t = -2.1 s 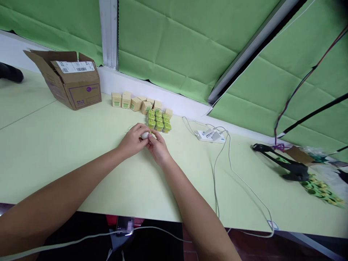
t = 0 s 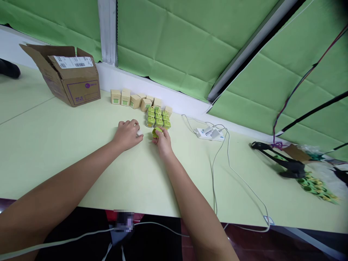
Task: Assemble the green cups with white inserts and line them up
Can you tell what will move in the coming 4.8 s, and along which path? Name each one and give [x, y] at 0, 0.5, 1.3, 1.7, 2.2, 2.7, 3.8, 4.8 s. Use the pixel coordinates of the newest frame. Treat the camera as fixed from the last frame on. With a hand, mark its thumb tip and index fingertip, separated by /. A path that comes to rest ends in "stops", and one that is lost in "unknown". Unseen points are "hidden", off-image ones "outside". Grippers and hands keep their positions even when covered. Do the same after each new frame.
small green cup: [156, 133] [156, 133] [153, 133] [149, 131] [145, 134] [148, 131] [148, 132] [155, 135]
left hand: [142, 135]/[139, 132] [138, 133]/[137, 131] [144, 132]/[146, 125] [144, 134]/[150, 127] [141, 133]/[147, 129] [148, 130]/[146, 129] [148, 133]/[147, 132] [148, 134]/[145, 133]
right hand: [156, 130]/[157, 128] [155, 130]/[157, 128] [153, 129]/[155, 126] [145, 131]/[150, 127] [148, 132]/[149, 133] [152, 129]/[153, 131] [149, 129]/[148, 128] [147, 132]/[148, 132]

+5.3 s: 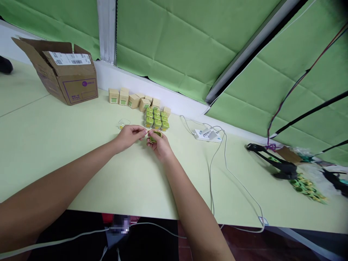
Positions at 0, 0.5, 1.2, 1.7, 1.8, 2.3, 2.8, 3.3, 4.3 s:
tiny yellow piece: [148, 130] [147, 130] [148, 131] [148, 131] [148, 131] [147, 135] [146, 139] hidden hidden
left hand: [150, 132]/[148, 133] [149, 130]/[145, 134] [149, 131]/[148, 135] [149, 132]/[147, 135] [149, 132]/[148, 135] [150, 133]/[148, 134] [148, 140]/[145, 141] [144, 146]/[142, 149] [149, 143]/[151, 131]

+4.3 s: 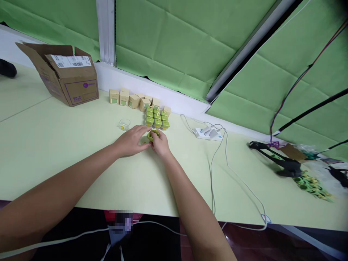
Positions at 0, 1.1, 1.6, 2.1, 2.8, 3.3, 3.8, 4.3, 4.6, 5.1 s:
small green cup: [152, 136] [153, 139] [152, 140] [149, 142] [149, 142] [149, 142] [149, 144] [147, 140] stops
tiny yellow piece: hidden [143, 144] [143, 144] [143, 144] [147, 137] [149, 132] [156, 135] [156, 135] [155, 136] [153, 131]
left hand: [150, 142]/[152, 131] [142, 134]/[147, 137] [132, 132]/[130, 136] [129, 117]/[132, 120] [139, 131]/[143, 135] [147, 133]/[135, 133] [153, 150]/[150, 140] [150, 146]/[150, 139] [149, 145]/[149, 138] [147, 144]/[148, 137]
right hand: [152, 132]/[151, 134] [155, 136]/[156, 142] [155, 138]/[155, 142] [156, 135]/[156, 133] [146, 140]/[143, 142] [151, 132]/[148, 133] [161, 131]/[157, 134] [160, 128]/[157, 132] [160, 128]/[157, 131] [154, 129]/[155, 130]

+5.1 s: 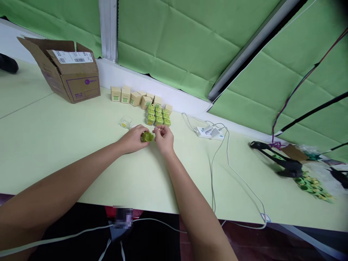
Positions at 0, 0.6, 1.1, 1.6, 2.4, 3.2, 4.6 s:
small green cup: [147, 136] [145, 132] [149, 129] [147, 132] [145, 129] [151, 128] [152, 126]
left hand: [148, 142]/[150, 135] [147, 136]/[149, 128] [150, 132]/[151, 124] [149, 126]/[149, 129] [148, 122]/[147, 126] [151, 124]/[148, 126] [152, 125]/[149, 125]
right hand: [156, 127]/[156, 128] [151, 130]/[149, 128] [151, 131]/[150, 127] [150, 133]/[144, 130] [147, 130]/[143, 128] [150, 128]/[149, 126] [152, 127]/[150, 124]

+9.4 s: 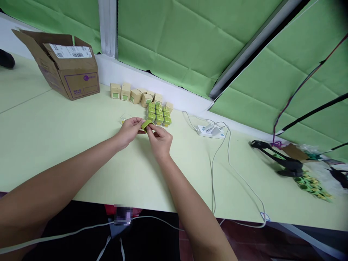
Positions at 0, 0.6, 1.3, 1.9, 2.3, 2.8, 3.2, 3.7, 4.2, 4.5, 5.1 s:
small green cup: [146, 125] [147, 126] [149, 126] [152, 127] [152, 126] [150, 127] [149, 124] [153, 124] stops
white insert: hidden hidden hidden hidden hidden hidden hidden hidden [135, 126] [142, 121] [147, 122]
left hand: [148, 120]/[146, 124] [149, 120]/[145, 124] [147, 122]/[145, 123] [149, 127]/[150, 121] [150, 126]/[150, 121] [149, 125]/[149, 123] [149, 123]/[149, 122] [142, 119]/[142, 118] [133, 132]/[140, 126] [141, 127]/[144, 120] [148, 121]/[145, 117]
right hand: [148, 127]/[146, 126] [147, 127]/[149, 124] [149, 126]/[150, 126] [151, 126]/[154, 127] [151, 126]/[152, 125] [150, 125]/[149, 126] [152, 126]/[152, 125] [155, 124]/[154, 126] stops

